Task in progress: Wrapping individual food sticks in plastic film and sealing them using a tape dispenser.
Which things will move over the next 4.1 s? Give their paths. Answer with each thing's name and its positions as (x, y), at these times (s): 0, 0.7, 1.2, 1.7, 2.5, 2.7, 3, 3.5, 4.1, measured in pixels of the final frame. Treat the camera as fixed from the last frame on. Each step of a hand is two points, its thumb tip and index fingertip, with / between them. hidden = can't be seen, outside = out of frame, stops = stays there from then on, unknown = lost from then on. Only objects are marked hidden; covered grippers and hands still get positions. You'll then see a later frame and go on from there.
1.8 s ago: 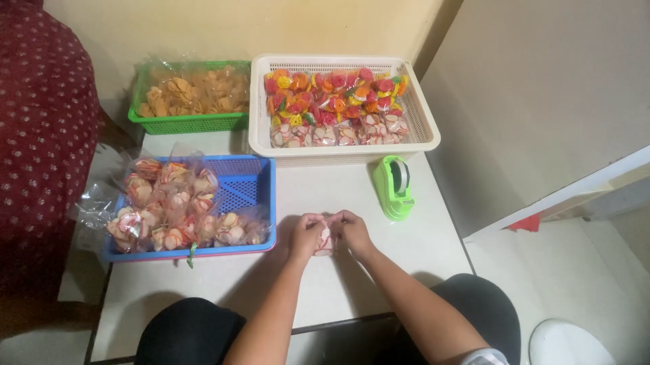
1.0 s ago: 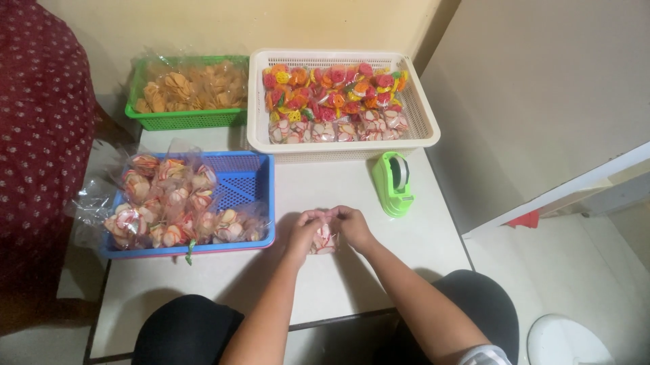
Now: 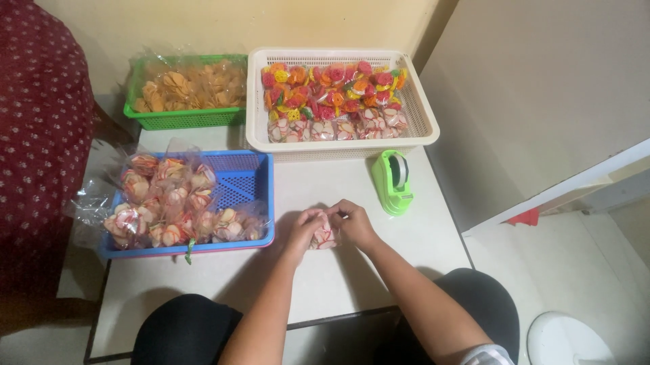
left hand: (330, 219)/(326, 212) (331, 217)/(319, 203) (333, 218)/(322, 207) (322, 213)/(322, 212) (323, 215)/(324, 215) (317, 216)/(317, 218) (315, 211)/(316, 212) (322, 214)/(320, 210) (325, 220)/(324, 214)
right hand: (332, 219)/(326, 215) (337, 206)/(330, 206) (333, 210)/(329, 213) (329, 218)/(328, 223) (326, 218)/(324, 221) (323, 221)/(321, 214) (328, 217)/(327, 210) stops

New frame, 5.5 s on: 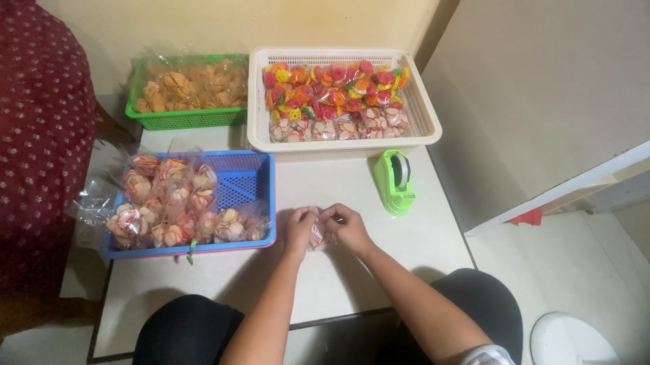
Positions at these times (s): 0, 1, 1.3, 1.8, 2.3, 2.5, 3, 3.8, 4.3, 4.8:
clear packet of red-edged white crackers: (319, 231) (321, 226) (323, 226) (326, 226) (324, 224) (325, 225) (325, 230) (333, 233) (331, 235) (327, 238)
left hand: (317, 215)/(315, 211) (316, 219)/(314, 202) (319, 221)/(315, 205) (322, 220)/(321, 217) (315, 217)/(314, 207) (325, 216)/(314, 205) (321, 217)/(321, 214) (328, 216)/(329, 213) (329, 219)/(326, 210) (329, 221)/(326, 219)
right hand: (326, 219)/(323, 217) (331, 221)/(324, 215) (331, 221)/(322, 220) (337, 210)/(332, 214) (331, 219)/(328, 207) (328, 216)/(326, 217) (327, 213)/(326, 214) (336, 210)/(332, 212) (330, 215)/(325, 214) (325, 217)/(321, 211)

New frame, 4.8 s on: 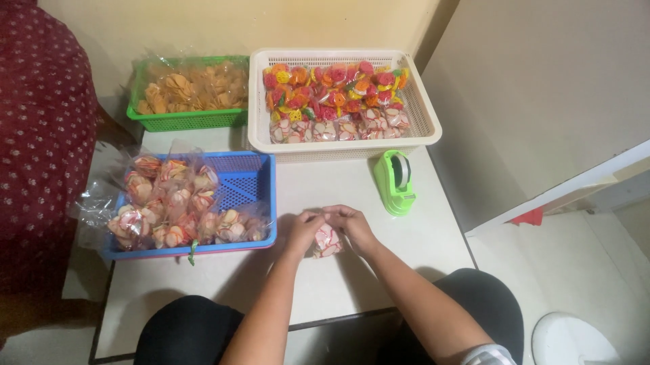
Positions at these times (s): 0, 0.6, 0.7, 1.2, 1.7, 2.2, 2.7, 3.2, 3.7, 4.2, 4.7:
clear packet of red-edged white crackers: (326, 239) (320, 236) (321, 233) (323, 230) (326, 229) (324, 234) (324, 233) (327, 233) (326, 232) (326, 228) (327, 226)
right hand: (324, 218)/(321, 212) (330, 217)/(322, 216) (329, 217)/(324, 215) (329, 221)/(327, 215) (330, 220)/(326, 216) (325, 216)/(318, 212) (328, 221)/(324, 214) (331, 218)/(325, 216) (332, 221)/(326, 218) (331, 221)/(324, 213) (340, 208)/(335, 195)

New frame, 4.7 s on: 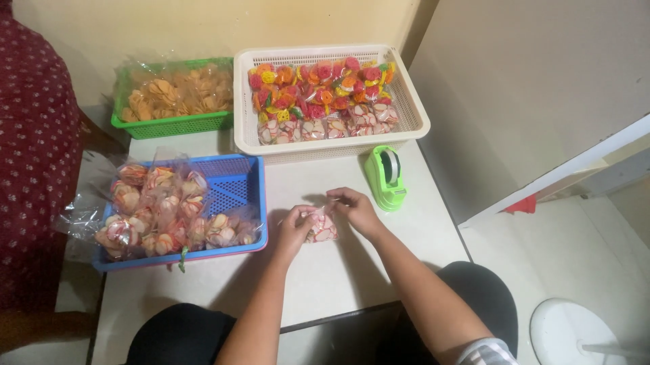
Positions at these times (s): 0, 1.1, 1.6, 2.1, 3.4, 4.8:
right hand: (334, 206)/(328, 193) (402, 197)/(405, 194) (400, 205)/(400, 204) (338, 203)/(336, 196) (327, 220)/(325, 214) (321, 207)/(331, 190)

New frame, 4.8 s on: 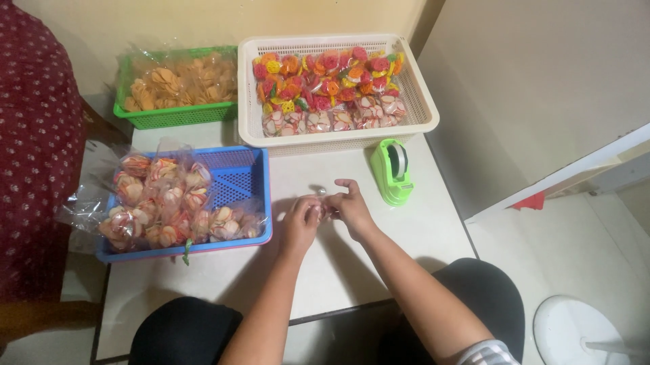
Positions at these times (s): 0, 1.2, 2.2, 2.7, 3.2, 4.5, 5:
left hand: (318, 208)/(318, 205) (328, 214)/(329, 212) (313, 196)/(312, 189) (319, 204)/(306, 200) (330, 211)/(313, 204) (300, 197)/(297, 198) (316, 204)/(302, 198)
right hand: (327, 201)/(337, 184) (327, 199)/(333, 196) (310, 217)/(321, 196) (322, 200)/(319, 195) (324, 196)/(324, 200) (331, 200)/(327, 201) (330, 212)/(330, 202)

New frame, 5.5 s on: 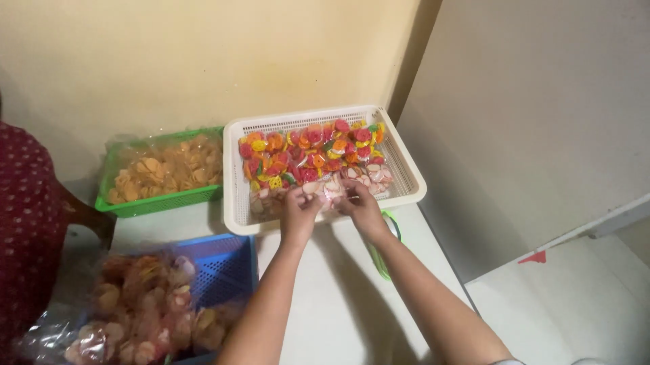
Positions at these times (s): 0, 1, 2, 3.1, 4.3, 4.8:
clear packet of red-edged white crackers: (325, 193) (346, 186) (328, 181) stops
clear bag of pale yellow and red crackers: (148, 271) (148, 271) (148, 271) (133, 250) (292, 274) (297, 294)
left hand: (325, 198)/(306, 189) (330, 193)/(335, 185) (262, 214)/(260, 198) (117, 238)/(124, 236) (278, 242)/(278, 230) (287, 266)/(291, 264)
right hand: (335, 199)/(343, 182) (353, 191)/(355, 168) (297, 214)/(289, 203) (154, 221)/(158, 218) (305, 249)/(303, 247) (318, 261)/(315, 259)

